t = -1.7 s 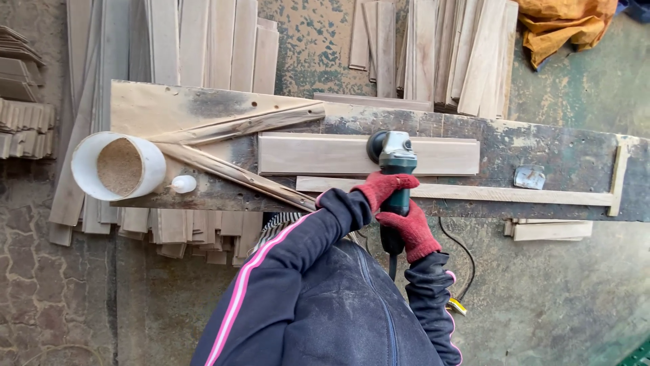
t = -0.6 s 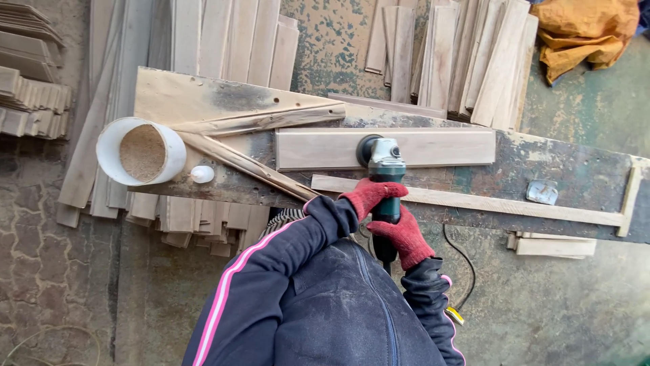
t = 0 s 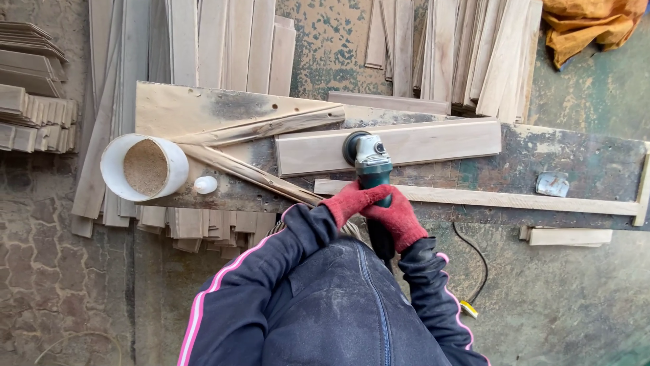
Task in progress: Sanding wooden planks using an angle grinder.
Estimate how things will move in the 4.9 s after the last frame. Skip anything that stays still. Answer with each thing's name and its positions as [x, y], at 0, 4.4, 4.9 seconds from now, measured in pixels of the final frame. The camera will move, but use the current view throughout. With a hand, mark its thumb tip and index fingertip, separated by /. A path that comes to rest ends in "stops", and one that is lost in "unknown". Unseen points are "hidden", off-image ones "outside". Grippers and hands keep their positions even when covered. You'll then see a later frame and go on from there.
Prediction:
teal and silver angle grinder: [374, 181] [418, 205] [424, 208]
right hand: [353, 209]/[370, 197] [388, 222]/[407, 210] [394, 223]/[413, 212]

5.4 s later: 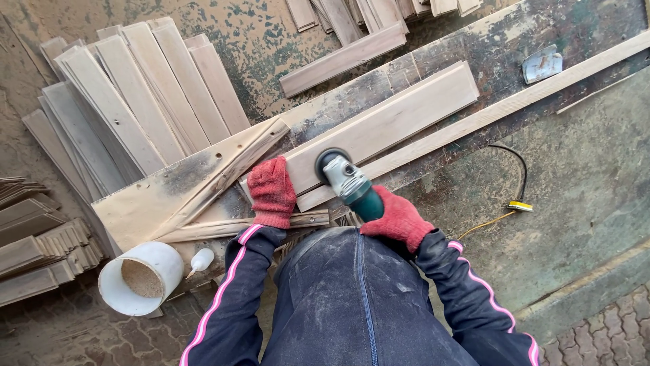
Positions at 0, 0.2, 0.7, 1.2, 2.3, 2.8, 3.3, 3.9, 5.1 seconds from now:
teal and silver angle grinder: [361, 196] [366, 191] [364, 175] [402, 149] [382, 179] [385, 168] [394, 156] [330, 187] [397, 163]
wide pale wooden plank: [363, 137] [360, 137] [355, 136] [347, 136] [355, 136] [355, 134] [356, 137] [325, 133] [325, 133]
left hand: [287, 170]/[285, 157] [286, 169]/[284, 157] [284, 170]/[281, 155] [282, 170]/[278, 153] [280, 169]/[279, 153] [279, 170]/[279, 153] [283, 169]/[283, 152] [336, 200]/[332, 195] [416, 164]/[411, 154]
right hand: [357, 231]/[365, 192] [356, 226]/[368, 187] [350, 211]/[366, 176] [374, 179]/[394, 155] [360, 214]/[379, 180] [363, 203]/[380, 170] [370, 190]/[387, 162] [324, 220]/[332, 182] [381, 201]/[387, 178]

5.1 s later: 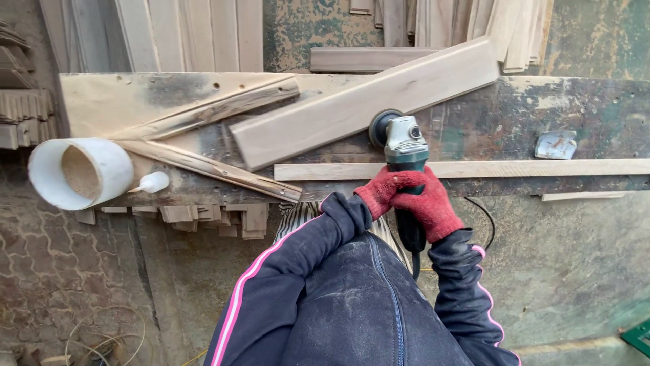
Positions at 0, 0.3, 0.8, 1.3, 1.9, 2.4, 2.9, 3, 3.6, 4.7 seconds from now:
teal and silver angle grinder: [406, 170] [414, 182] [462, 254] [457, 221] [438, 170] [428, 167] [411, 169] [407, 169] [376, 175] [311, 177]
wide pale wooden plank: [369, 104] [369, 104] [404, 104] [395, 127] [385, 132] stops
left hand: [424, 178]/[422, 167] [375, 177]/[379, 156] [387, 112]/[373, 81] [384, 142]/[381, 108] [464, 177]/[449, 161] [453, 174]/[439, 162] [435, 176]/[423, 164] [432, 176]/[419, 164] [402, 179]/[393, 165] [338, 169]/[331, 164]
right hand: [379, 199]/[392, 180] [379, 216]/[407, 187] [435, 273]/[455, 253] [423, 239]/[449, 220] [413, 194]/[434, 182] [401, 192]/[421, 177] [385, 195]/[404, 177] [380, 196]/[399, 178] [350, 203]/[370, 183] [287, 214]/[307, 177]

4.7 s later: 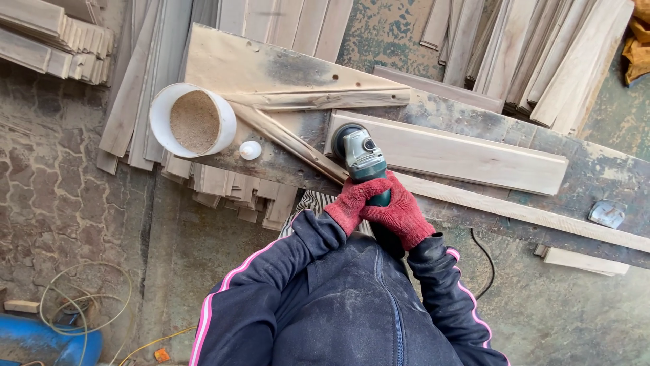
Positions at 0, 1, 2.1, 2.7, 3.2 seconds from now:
teal and silver angle grinder: [371, 180] [497, 186] [443, 196] [371, 188] [388, 185]
left hand: [399, 179]/[381, 173] [522, 195]/[500, 185] [468, 208]/[451, 195] [395, 197]/[386, 183] [410, 188]/[398, 178]
right hand: [349, 209]/[370, 179] [470, 202]/[484, 196] [414, 218]/[433, 205] [341, 218]/[364, 192] [364, 211]/[381, 189]

